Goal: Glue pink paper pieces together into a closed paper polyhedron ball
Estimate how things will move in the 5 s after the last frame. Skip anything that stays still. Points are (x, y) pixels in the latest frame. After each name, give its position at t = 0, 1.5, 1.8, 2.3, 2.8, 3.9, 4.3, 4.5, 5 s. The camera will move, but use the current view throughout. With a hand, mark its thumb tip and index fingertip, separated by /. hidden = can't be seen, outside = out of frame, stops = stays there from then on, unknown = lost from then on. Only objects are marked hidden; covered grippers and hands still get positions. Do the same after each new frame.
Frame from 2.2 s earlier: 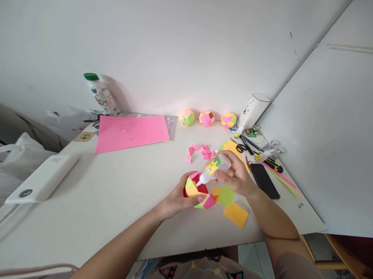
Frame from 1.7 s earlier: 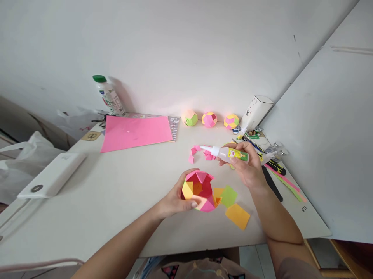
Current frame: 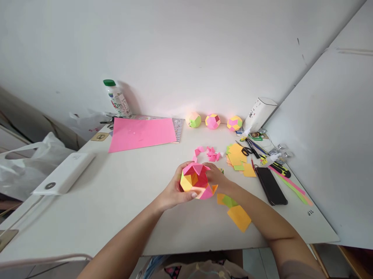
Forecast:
unfinished multicolored paper ball: (197, 181) (202, 215) (201, 214) (180, 182) (186, 200) (183, 196) stops
glue bottle with yellow label: (220, 170) hidden hidden (212, 171) (248, 160) (236, 164) (236, 163) (232, 166) (231, 162)
folded pink paper piece: hidden (208, 179) (208, 179) (194, 159) (204, 171) stops
left hand: (197, 193)/(194, 163) (189, 230)/(213, 186) (187, 229)/(211, 183) (163, 189)/(190, 158) (164, 204)/(202, 169) (167, 199)/(203, 169) (166, 198)/(203, 169) stops
right hand: (200, 181)/(199, 181) (205, 175)/(203, 173) (205, 175)/(202, 173) (217, 174)/(210, 167) (246, 164)/(248, 151) (231, 170)/(234, 157) (231, 169)/(234, 156) (229, 171)/(231, 158) (230, 165)/(232, 155)

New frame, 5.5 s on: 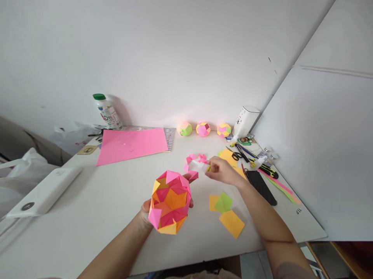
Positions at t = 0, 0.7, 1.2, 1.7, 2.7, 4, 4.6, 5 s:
unfinished multicolored paper ball: (170, 202) (191, 210) (190, 211) (190, 191) (188, 188) (189, 192) stops
glue bottle with yellow label: (205, 167) (199, 173) stops
folded pink paper piece: (192, 176) (195, 180) (198, 182) (202, 176) (193, 183) (192, 191) stops
left hand: (150, 207)/(190, 174) (179, 221)/(201, 183) (180, 220)/(200, 190) (185, 190)/(191, 175) (181, 184)/(186, 169) (179, 181)/(187, 173) stops
right hand: (208, 173)/(218, 172) (196, 172)/(199, 182) (198, 181)/(202, 184) (204, 175)/(205, 178) (194, 185)/(196, 184) (191, 190)/(199, 193) (191, 191)/(199, 194) (190, 192)/(196, 196)

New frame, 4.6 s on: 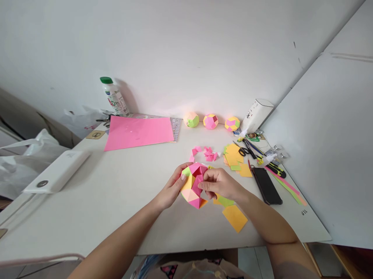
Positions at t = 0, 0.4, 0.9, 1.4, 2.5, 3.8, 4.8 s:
unfinished multicolored paper ball: (195, 184) (195, 184) (193, 182) (193, 180) (195, 177) stops
folded pink paper piece: (198, 184) (197, 184) (196, 184) (196, 183) (201, 177) (200, 174) (198, 172)
left hand: (185, 173)/(193, 165) (188, 174)/(193, 166) (191, 176)/(191, 165) (192, 178)/(190, 164) (197, 198)/(189, 158) (198, 192)/(192, 160) (197, 185)/(191, 161)
right hand: (197, 184)/(205, 188) (196, 185)/(202, 189) (195, 182)/(199, 189) (194, 181)/(200, 187) (198, 175)/(201, 182) (197, 181)/(196, 186) (198, 184)/(197, 183)

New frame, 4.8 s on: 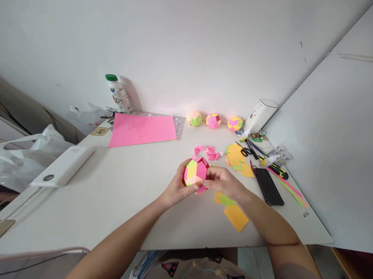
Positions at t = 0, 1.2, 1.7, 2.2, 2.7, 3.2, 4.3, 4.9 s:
folded pink paper piece: (201, 170) (199, 167) (205, 173) (205, 174) (206, 176) (207, 178) hidden hidden
left hand: (200, 184)/(194, 160) (195, 179)/(194, 160) (203, 193)/(194, 159) (204, 197)/(196, 160) (205, 198)/(195, 160) (205, 196)/(195, 159) (182, 163)/(201, 167) (187, 167)/(194, 160)
right hand: (201, 182)/(200, 181) (200, 180)/(201, 180) (201, 184)/(201, 182) (201, 186)/(202, 184) (204, 178)/(201, 179) (202, 178)/(208, 182) (213, 164)/(212, 169) (205, 169)/(204, 175)

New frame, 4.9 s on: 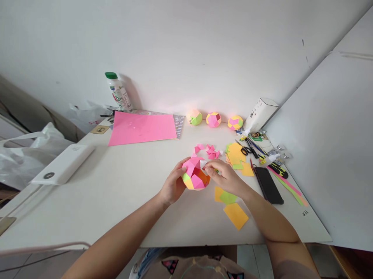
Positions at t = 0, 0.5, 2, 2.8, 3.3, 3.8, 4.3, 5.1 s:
glue bottle with yellow label: (212, 167) (212, 167) (212, 167) (212, 167) (212, 167) (217, 168) (225, 150) (225, 167)
folded pink paper piece: (213, 155) (213, 155) (213, 158) (194, 170) (191, 169) (194, 172) (196, 175) (198, 181)
left hand: (187, 165)/(194, 159) (184, 166)/(188, 159) (190, 202)/(196, 164) (193, 171)/(196, 170) (192, 172)/(195, 175) (196, 177)/(198, 178) (198, 178)/(200, 182) (199, 180)/(202, 186)
right hand: (206, 168)/(204, 174) (211, 159)/(205, 162) (210, 160)/(208, 156) (214, 160)/(212, 159) (215, 162)/(210, 156) (216, 172)/(217, 170) (226, 157)/(225, 150) (234, 168)/(228, 159)

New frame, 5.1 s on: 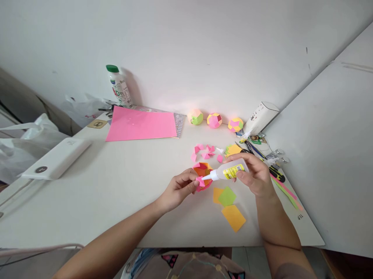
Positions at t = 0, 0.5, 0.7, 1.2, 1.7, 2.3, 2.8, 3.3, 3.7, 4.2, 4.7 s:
unfinished multicolored paper ball: (203, 175) (203, 175) (203, 175) (203, 175) (203, 175) (201, 175) (199, 175) (206, 184) stops
glue bottle with yellow label: (230, 170) (229, 175) (229, 179) (230, 177) (245, 157) (242, 159) (237, 161) (229, 163) (223, 167) (216, 170) (219, 170)
folded pink paper piece: (200, 182) (201, 183) (201, 183) (200, 182) hidden hidden (189, 187) (192, 189) (193, 193) (194, 193) (196, 189)
left hand: (200, 181)/(202, 187) (201, 183)/(202, 188) (200, 183)/(202, 189) (199, 181)/(201, 188) (187, 200)/(189, 203) (181, 195)/(182, 200) (190, 184)/(194, 188) (194, 187)/(196, 192) (196, 189)/(196, 197) (196, 191)/(197, 198) (197, 188)/(198, 193)
right hand: (236, 171)/(231, 161) (231, 180)/(228, 167) (230, 184)/(228, 170) (232, 179)/(230, 166) (255, 150)/(248, 146) (250, 152)/(243, 148) (244, 155)/(238, 151) (233, 160)/(230, 155) (225, 160)/(223, 158) (217, 163)/(215, 162) (220, 168)/(218, 162)

